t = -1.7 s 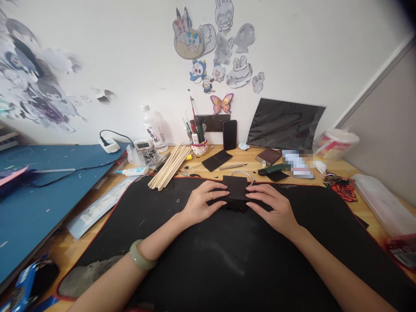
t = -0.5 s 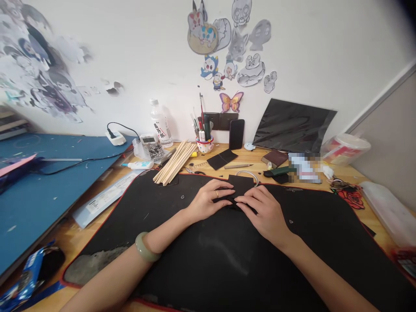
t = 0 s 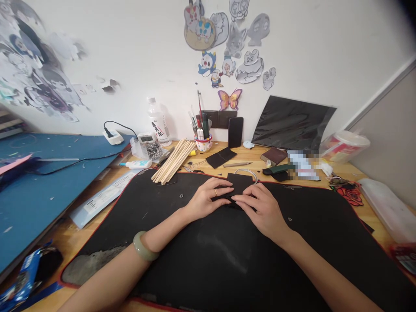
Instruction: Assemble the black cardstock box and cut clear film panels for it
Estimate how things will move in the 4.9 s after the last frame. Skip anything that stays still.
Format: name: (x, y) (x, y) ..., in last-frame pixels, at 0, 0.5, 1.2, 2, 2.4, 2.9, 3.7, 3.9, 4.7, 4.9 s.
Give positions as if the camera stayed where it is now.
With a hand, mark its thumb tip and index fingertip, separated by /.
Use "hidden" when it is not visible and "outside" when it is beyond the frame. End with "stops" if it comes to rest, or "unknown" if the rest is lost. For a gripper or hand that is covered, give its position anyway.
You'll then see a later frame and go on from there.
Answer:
black cardstock box: (238, 189) (238, 190) (241, 191) (242, 190) (240, 191) (231, 184) (243, 188) (242, 188) (237, 183) (241, 185)
left hand: (231, 203)/(237, 190) (231, 202)/(237, 190) (231, 200)/(236, 191) (230, 200)/(235, 184) (232, 212)/(225, 167) (232, 197)/(217, 163) (241, 206)/(230, 180) (240, 205)/(229, 181) (237, 192)/(218, 165) (242, 209)/(227, 164)
right hand: (240, 200)/(232, 198) (245, 198)/(240, 190) (255, 202)/(250, 197) (262, 193)/(259, 187) (257, 212)/(256, 209) (252, 204)/(252, 189) (255, 205)/(262, 194) (254, 206)/(261, 198) (249, 197)/(254, 191) (254, 202)/(259, 190)

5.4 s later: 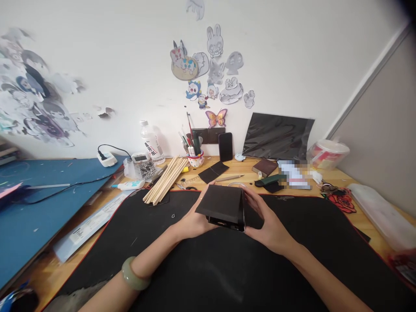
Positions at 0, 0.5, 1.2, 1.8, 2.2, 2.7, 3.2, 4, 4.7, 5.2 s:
black cardstock box: (224, 208) (223, 212) (231, 208) (233, 209) (231, 216) (234, 223) stops
left hand: (223, 227)/(218, 182) (221, 227)/(214, 179) (221, 235)/(216, 184) (211, 199)/(211, 186) (219, 203)/(221, 201) (220, 204)/(222, 205) (221, 214)/(229, 201) (232, 248)/(235, 196) (235, 244)/(238, 198) (235, 244)/(238, 198)
right hand: (241, 225)/(243, 188) (242, 222)/(245, 188) (241, 226)/(244, 189) (253, 204)/(251, 182) (241, 197)/(242, 203) (248, 207)/(241, 202) (251, 210)/(245, 215) (242, 238)/(240, 216) (243, 235)/(241, 215) (243, 233)/(242, 215)

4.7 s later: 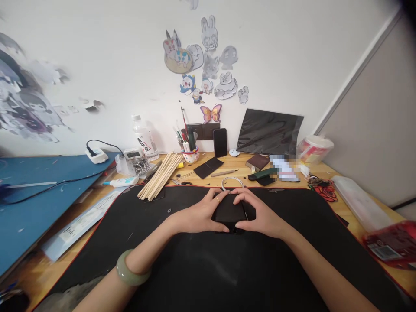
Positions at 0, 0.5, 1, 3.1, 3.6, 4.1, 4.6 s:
black cardstock box: (233, 212) (231, 212) (226, 201) (211, 212) (208, 205) (212, 172) (214, 175)
coiled white tape strip: (232, 184) (232, 184) (232, 184) (246, 190) (241, 188) stops
left hand: (230, 233)/(233, 190) (230, 233)/(232, 190) (226, 220)/(222, 179) (203, 180)/(204, 181) (202, 179)/(205, 180) (207, 159)/(206, 163) (210, 154)/(211, 156)
right hand: (237, 225)/(235, 206) (237, 223)/(236, 207) (241, 203)/(238, 184) (247, 196)/(247, 193) (230, 170)/(229, 167) (229, 170)/(229, 175) (231, 172)/(225, 172)

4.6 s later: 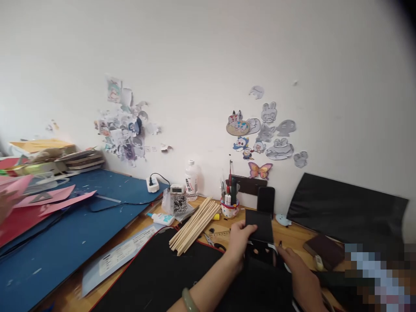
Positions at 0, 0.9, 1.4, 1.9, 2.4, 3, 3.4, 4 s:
black cardstock box: (263, 260) (256, 251) (260, 244) (268, 252) (271, 255) (272, 250) (273, 250) (275, 252)
craft knife: (281, 254) (289, 249) (297, 244) (294, 249) (295, 249) (290, 240) stops
left hand: (260, 226)/(259, 227) (252, 220)/(251, 216) (256, 212)/(256, 208) (261, 216)/(262, 208) (266, 218)/(266, 212) (266, 217)/(267, 211) (267, 218)/(269, 213) (266, 219)/(271, 212)

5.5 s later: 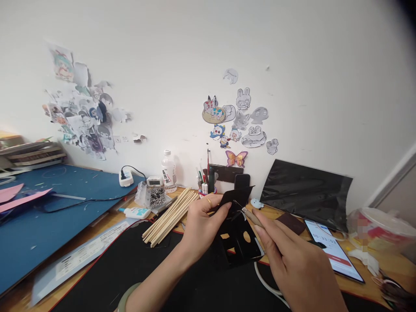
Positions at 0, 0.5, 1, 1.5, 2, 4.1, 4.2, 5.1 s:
black cardstock box: (238, 232) (239, 239) (239, 242) (240, 242) (240, 243) (234, 279) (239, 279) (239, 244)
craft knife: (255, 220) (260, 226) (260, 227) (261, 229) (260, 231) hidden hidden hidden
right hand: (264, 229)/(254, 211) (266, 231)/(262, 225) (266, 233)/(262, 226) (268, 232)/(263, 231) (266, 232)/(262, 232) (249, 226)/(246, 228) (251, 230)/(246, 224) (253, 271)/(257, 224)

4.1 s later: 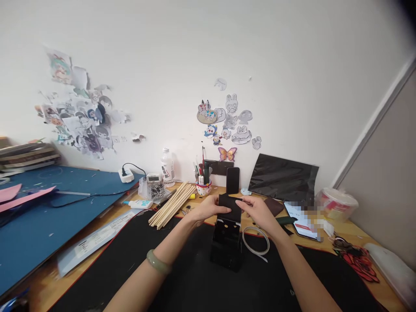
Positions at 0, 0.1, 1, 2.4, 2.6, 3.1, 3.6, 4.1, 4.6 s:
black cardstock box: (227, 237) (230, 238) (230, 217) (236, 197) (238, 200) (240, 199) (239, 196) (241, 198) (281, 193)
right hand: (237, 200)/(235, 204) (239, 203)/(235, 201) (240, 233)/(245, 203) (253, 202)/(258, 201) (252, 204)/(259, 201) (255, 206)/(260, 197) (253, 196)/(248, 181) (254, 193)/(249, 184) (285, 188)/(264, 178)

